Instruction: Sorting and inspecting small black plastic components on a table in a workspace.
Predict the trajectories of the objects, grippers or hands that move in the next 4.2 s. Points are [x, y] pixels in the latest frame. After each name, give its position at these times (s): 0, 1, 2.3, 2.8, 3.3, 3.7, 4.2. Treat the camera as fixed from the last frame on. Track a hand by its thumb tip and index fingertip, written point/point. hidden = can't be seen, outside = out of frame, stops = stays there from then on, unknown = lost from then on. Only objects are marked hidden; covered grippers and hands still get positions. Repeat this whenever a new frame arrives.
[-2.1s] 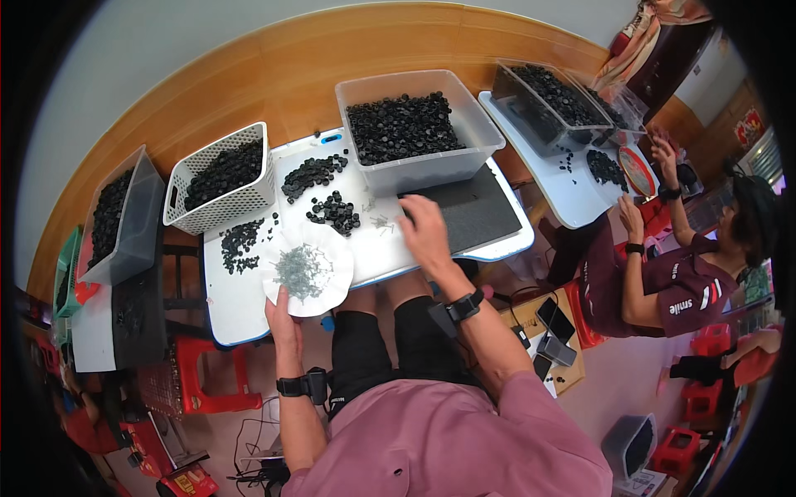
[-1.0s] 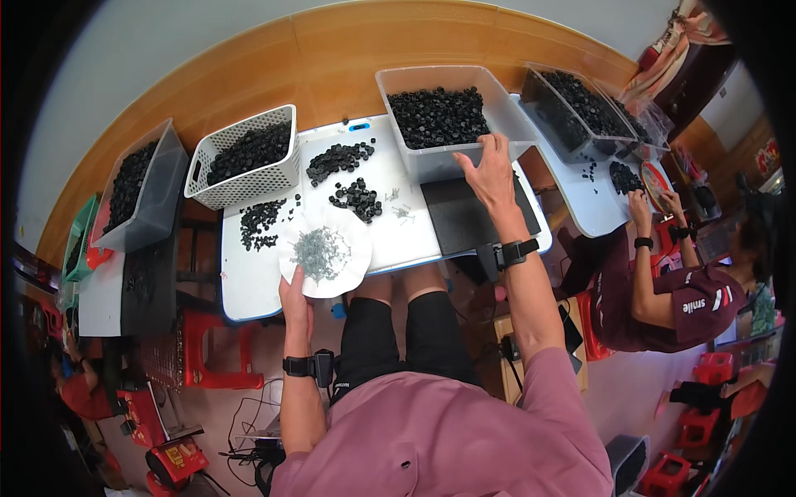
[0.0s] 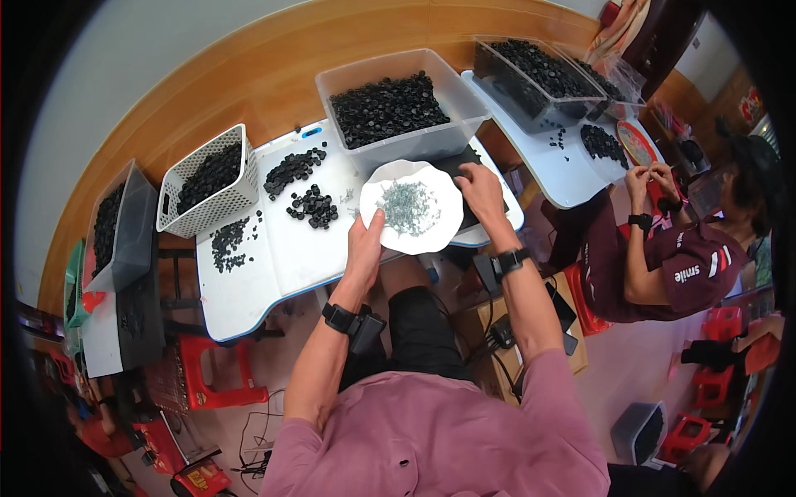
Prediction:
white paper plate of metal pins: [412, 206] [443, 197] stops
left hand: [379, 210]/[387, 205] [402, 198]/[397, 187] [283, 281]/[284, 282] [304, 254]/[296, 242] [336, 203]/[334, 189] [341, 225]/[336, 208] [340, 228]/[335, 216]
right hand: [463, 178]/[464, 170] [456, 216]/[456, 217] [409, 248]/[409, 242] [354, 236]/[365, 200] [343, 212]/[346, 189] [351, 216]/[346, 206] [366, 204]/[359, 197]

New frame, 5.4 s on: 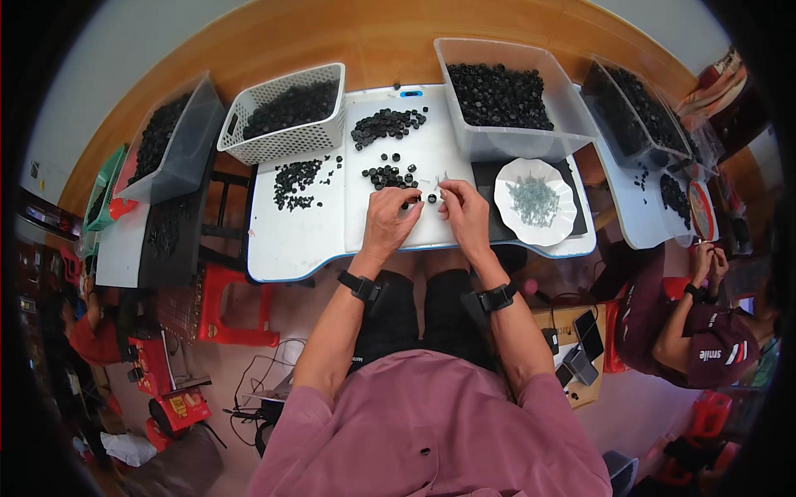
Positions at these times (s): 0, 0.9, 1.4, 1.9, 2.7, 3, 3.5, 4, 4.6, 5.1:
small black plastic wheel: [405, 206] [422, 209] [424, 207] [429, 206] [428, 206] [427, 206] [426, 206] [426, 206] [422, 208] [427, 203]
thin metal pin: [439, 185] [429, 203] [430, 203] [439, 199] [432, 204] [431, 203] [431, 204] [430, 205] hidden hidden
right hand: [445, 193]/[442, 189] [434, 202]/[433, 197] [434, 203]/[433, 198] [444, 198]/[443, 191] [437, 203]/[439, 199] [436, 204]/[437, 199] [436, 205]/[436, 201] [434, 205]/[435, 200] stops

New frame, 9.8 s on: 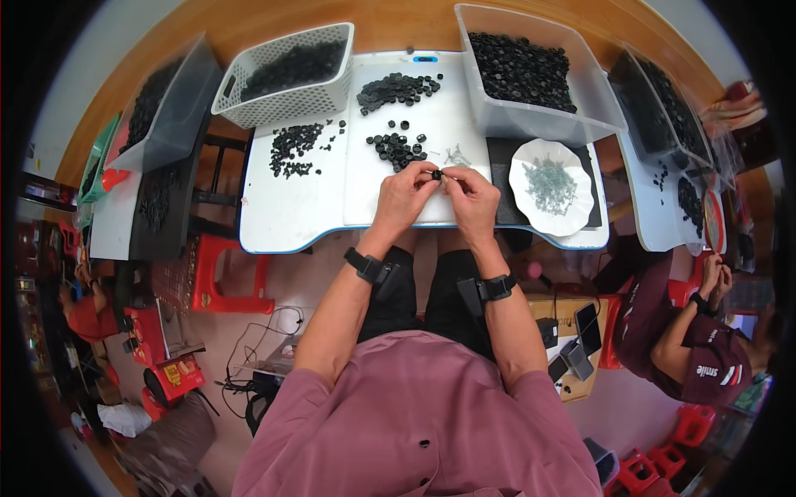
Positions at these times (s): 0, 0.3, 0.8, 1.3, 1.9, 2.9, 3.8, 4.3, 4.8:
small black plastic wheel: [437, 175] [436, 175] [434, 176] [436, 176] [419, 166] hidden hidden hidden hidden
thin metal pin: hidden hidden hidden hidden hidden hidden [443, 165] [427, 172] [424, 175]
left hand: [436, 181]/[432, 167] [436, 181]/[432, 167] [433, 181]/[431, 169] [433, 176]/[432, 169] [419, 169]/[422, 163] [367, 118]/[357, 106] [410, 181]/[409, 169] stops
right hand: [447, 177]/[446, 170] [446, 177]/[446, 172] [442, 179]/[441, 175] [442, 181]/[441, 171] [461, 168]/[460, 162] [440, 179]/[440, 175] [448, 166]/[447, 160] [432, 173]/[429, 169] [431, 176]/[430, 172]

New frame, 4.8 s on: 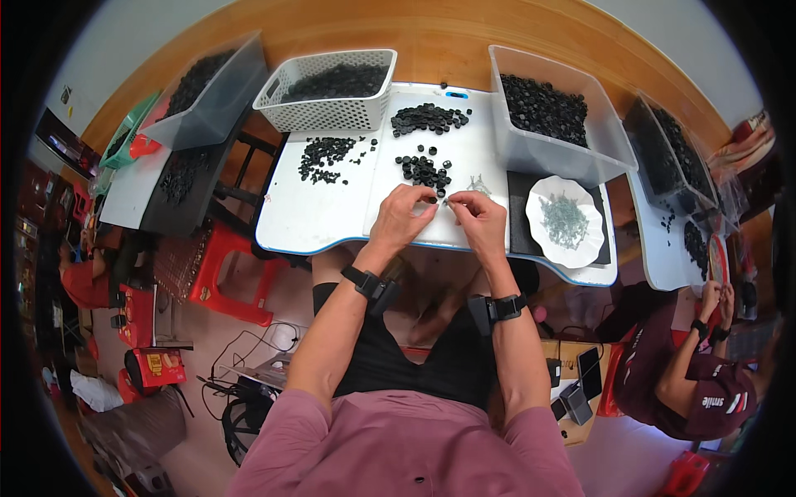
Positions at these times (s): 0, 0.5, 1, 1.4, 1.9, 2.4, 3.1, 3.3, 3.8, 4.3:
small black plastic wheel: [432, 201] [437, 204] [434, 206] [435, 206] [440, 202] [449, 200] stops
thin metal pin: [445, 200] [443, 203] [439, 207] [439, 208] [444, 200] [466, 190] [456, 196] [452, 199] stops
right hand: [452, 202]/[451, 198] [449, 204]/[448, 199] [445, 208]/[444, 203] [444, 210]/[444, 205] [448, 209]/[445, 200] [468, 197]/[468, 187] [456, 201]/[455, 190] stops

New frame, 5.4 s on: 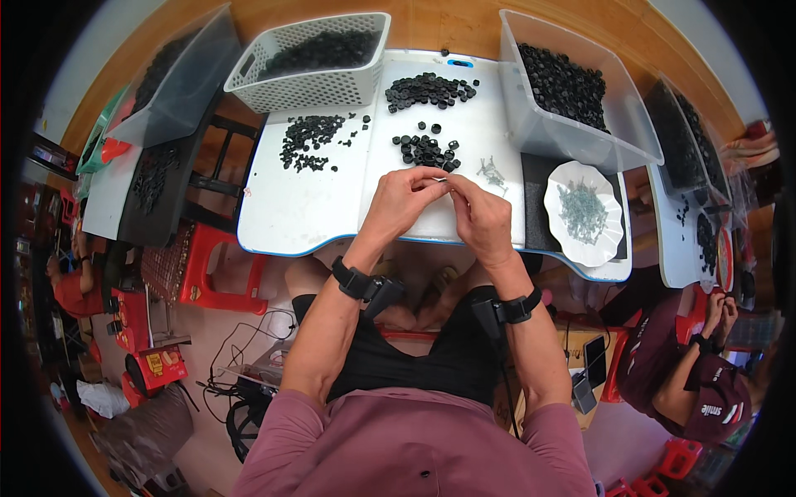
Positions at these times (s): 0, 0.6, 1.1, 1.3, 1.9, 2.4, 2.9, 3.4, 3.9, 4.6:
small black plastic wheel: [444, 180] [440, 184] [441, 180] [429, 173] [335, 118] hidden hidden hidden hidden hidden
left hand: [445, 189]/[444, 176] [442, 191]/[441, 181] [444, 189]/[443, 174] [435, 182]/[432, 167] [333, 128]/[327, 119] [342, 84]/[330, 57] [450, 194]/[449, 175] stops
right hand: [458, 191]/[452, 180] [470, 187]/[468, 180] [481, 182]/[481, 178] [472, 187]/[477, 179] [459, 192]/[464, 186] [465, 197]/[470, 187] [500, 177]/[498, 171] [486, 162]/[491, 162] [489, 164]/[490, 158] [488, 172]/[490, 170]

